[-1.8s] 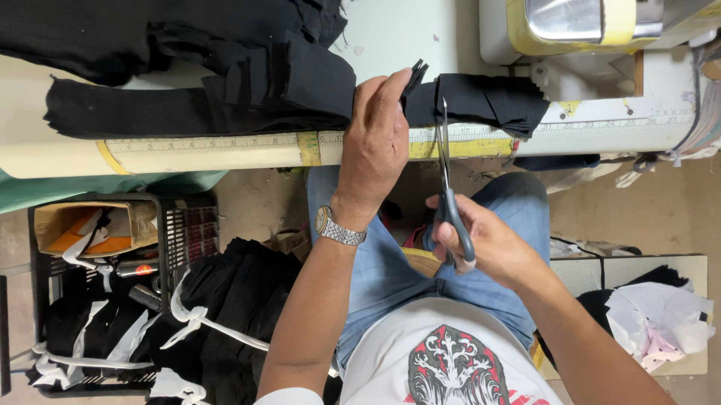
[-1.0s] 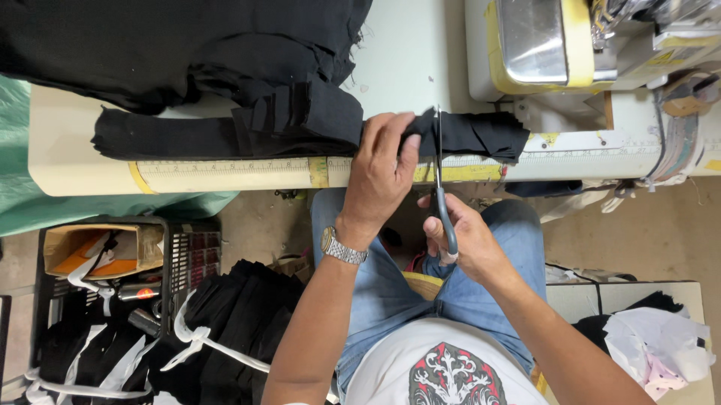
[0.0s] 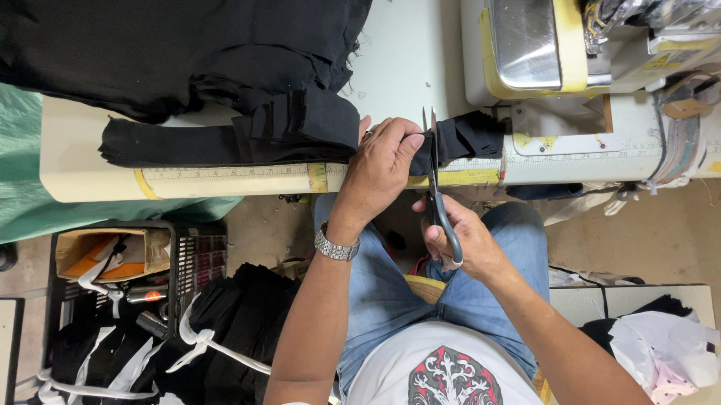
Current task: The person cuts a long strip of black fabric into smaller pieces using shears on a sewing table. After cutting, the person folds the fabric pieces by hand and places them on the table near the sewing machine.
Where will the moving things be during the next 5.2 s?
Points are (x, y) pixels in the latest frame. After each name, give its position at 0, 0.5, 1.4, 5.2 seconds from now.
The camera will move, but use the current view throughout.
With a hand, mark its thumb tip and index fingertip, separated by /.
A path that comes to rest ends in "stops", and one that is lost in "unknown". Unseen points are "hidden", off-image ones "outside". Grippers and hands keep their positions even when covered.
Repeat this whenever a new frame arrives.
dark-handled shears: (436, 194) (436, 184) (483, 239) hidden
right hand: (425, 231)/(417, 212) (428, 220)/(428, 220) (499, 288)/(463, 268) (618, 215)/(629, 170)

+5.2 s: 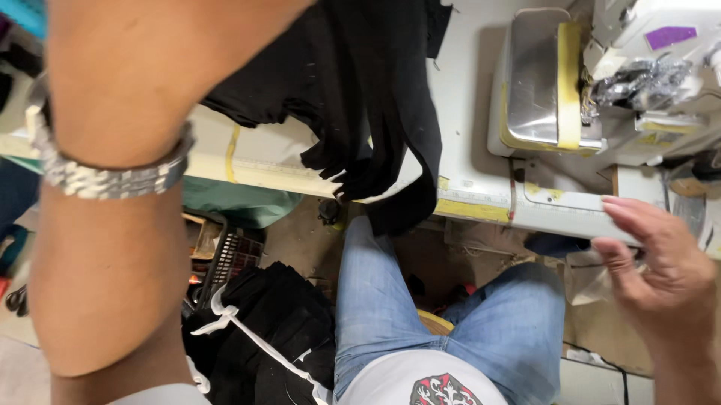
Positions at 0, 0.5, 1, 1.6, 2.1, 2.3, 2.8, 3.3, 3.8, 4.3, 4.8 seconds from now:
stack of long black fabric strips: hidden (484, 141) (466, 153) (471, 163) (468, 168) (469, 179) (450, 181) stops
black fabric strip: hidden hidden hidden hidden hidden hidden hidden hidden (552, 189) (494, 175) (412, 181)
right hand: (600, 240)/(612, 206) (457, 203)/(500, 132) (539, 260)/(537, 204) (567, 204)/(608, 186) (573, 231)/(575, 219) (598, 212)/(607, 204) (569, 187)/(582, 189) (632, 193)/(619, 186) (630, 223)/(616, 223) (589, 181)/(577, 191) (565, 216)/(574, 232)

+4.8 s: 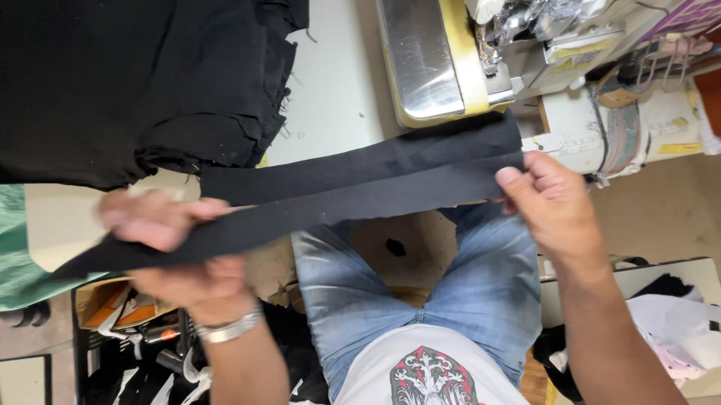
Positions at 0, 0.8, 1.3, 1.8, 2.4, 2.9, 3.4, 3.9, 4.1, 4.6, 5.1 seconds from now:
black fabric strip: (315, 209) (458, 226) (479, 161) (479, 97) (420, 63) stops
black fabric strip: hidden hidden hidden hidden hidden (508, 131) (402, 166) (333, 215) (455, 215) (458, 226) (481, 117)
left hand: (151, 223)/(142, 224) (464, 212)/(457, 215) (473, 140)/(486, 130) (457, 81)/(473, 83) (495, 153)/(500, 154) (499, 152)/(493, 149) (367, 191)/(373, 137) (193, 213)/(173, 214) (447, 216)/(451, 210) (462, 209)/(457, 208) (474, 100)/(488, 102)
right hand: (502, 174)/(515, 189) (482, 217)/(469, 216) (503, 137)/(492, 136) (497, 90)/(507, 87) (564, 139)/(563, 139) (562, 156)/(553, 155) (540, 127)/(548, 162) (503, 171)/(506, 164) (474, 200)/(465, 202) (483, 214)/(465, 219) (506, 102)/(508, 91)

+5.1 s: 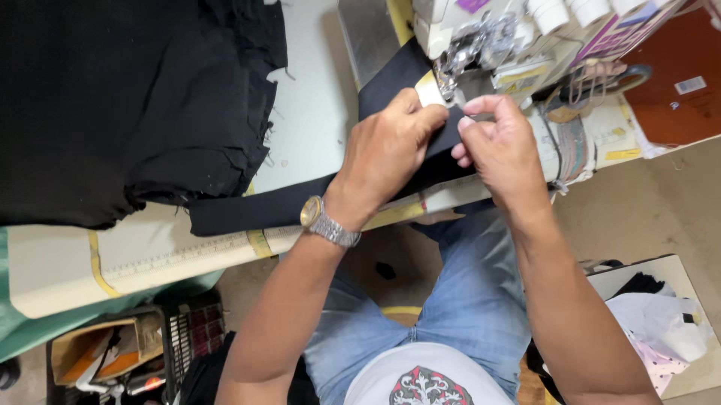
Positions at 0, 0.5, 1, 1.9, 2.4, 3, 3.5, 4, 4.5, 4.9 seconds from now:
black fabric strip: (442, 135) (433, 101) (387, 76) stops
black fabric strip: hidden hidden hidden (392, 180) (322, 187) (437, 234) (425, 240) (447, 158) (446, 117) (446, 109)
left hand: (433, 121)/(445, 122) (416, 94)/(427, 93) (470, 165)/(462, 157) (362, 203)/(374, 155) (149, 218)/(125, 214) (435, 222)/(436, 218) (430, 225)/(425, 220) (445, 142)/(454, 137) (446, 106)/(445, 101) (441, 103)/(440, 99)
right hand: (463, 121)/(465, 112) (456, 107)/(462, 108) (502, 149)/(499, 144) (487, 129)/(483, 132) (508, 135)/(504, 144) (444, 223)/(436, 220) (446, 222)/(431, 226) (469, 135)/(459, 128) (458, 138)/(457, 106) (461, 139)/(457, 114)

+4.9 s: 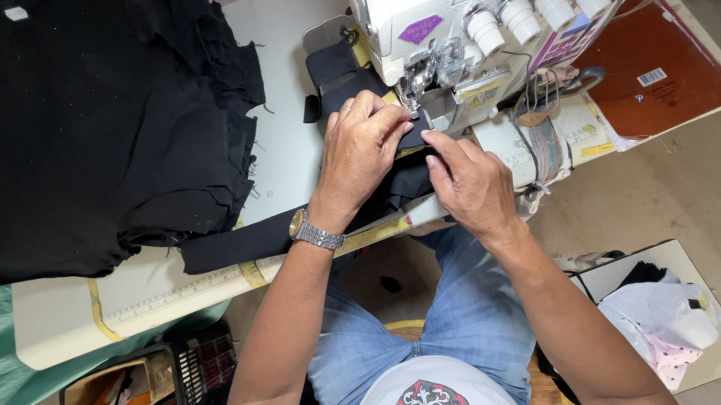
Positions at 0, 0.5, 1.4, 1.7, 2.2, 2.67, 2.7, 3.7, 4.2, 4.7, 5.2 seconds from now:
black fabric strip: (413, 130) (383, 101) (360, 115) (360, 115) (360, 115) (360, 115) (360, 115) hidden hidden hidden hidden
black fabric strip: hidden hidden (350, 221) (364, 233) (402, 255) (409, 248) (410, 245) (353, 107) stops
left hand: (409, 124)/(407, 121) (377, 115)/(371, 104) (163, 310)/(164, 262) (285, 293)/(273, 261) (403, 239)/(403, 240) (408, 238)/(402, 218) (406, 231)/(401, 213) (381, 151)/(388, 145) (450, 189)/(446, 183) (444, 187)/(447, 186) (424, 186)/(431, 177)
right hand: (433, 156)/(427, 133) (453, 151)/(450, 140) (538, 163)/(534, 158) (440, 207)/(432, 201) (420, 233)/(409, 231) (419, 227)/(405, 227) (423, 220)/(409, 219) (443, 157)/(455, 141) (470, 156)/(457, 141) (499, 164)/(489, 159) (454, 172)/(452, 179)

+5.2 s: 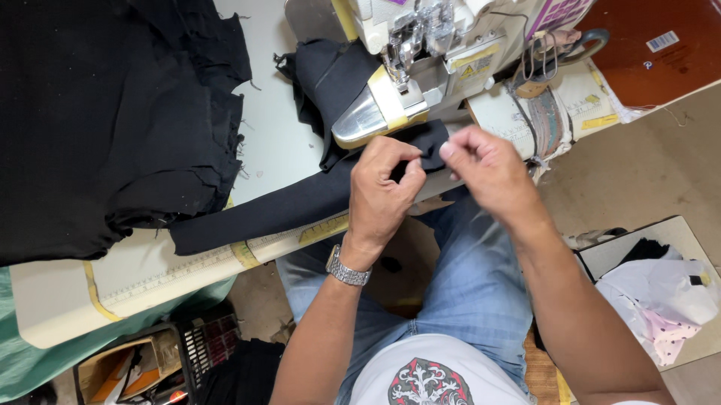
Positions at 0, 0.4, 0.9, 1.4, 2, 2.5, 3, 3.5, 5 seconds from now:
black fabric strip: (422, 155) (390, 184) (332, 186) (391, 221) (393, 218) (404, 123) (363, 73) (345, 82) (345, 82)
black fabric strip: hidden hidden hidden hidden hidden hidden hidden (403, 162) (402, 246)
left hand: (414, 162)/(421, 153) (394, 187)/(381, 157) (138, 262)/(121, 237) (384, 207)/(389, 203) (385, 205)/(381, 196) (386, 101)/(398, 104) (356, 72)/(355, 53) (397, 186)/(386, 167) (409, 248)/(410, 243)
right hand: (447, 147)/(445, 155) (396, 165)/(409, 174) (499, 113)/(501, 123) (407, 205)/(397, 202) (405, 205)/(391, 206) (422, 102)/(428, 93) (443, 100)/(445, 99) (442, 141)/(447, 133) (419, 215)/(405, 218)

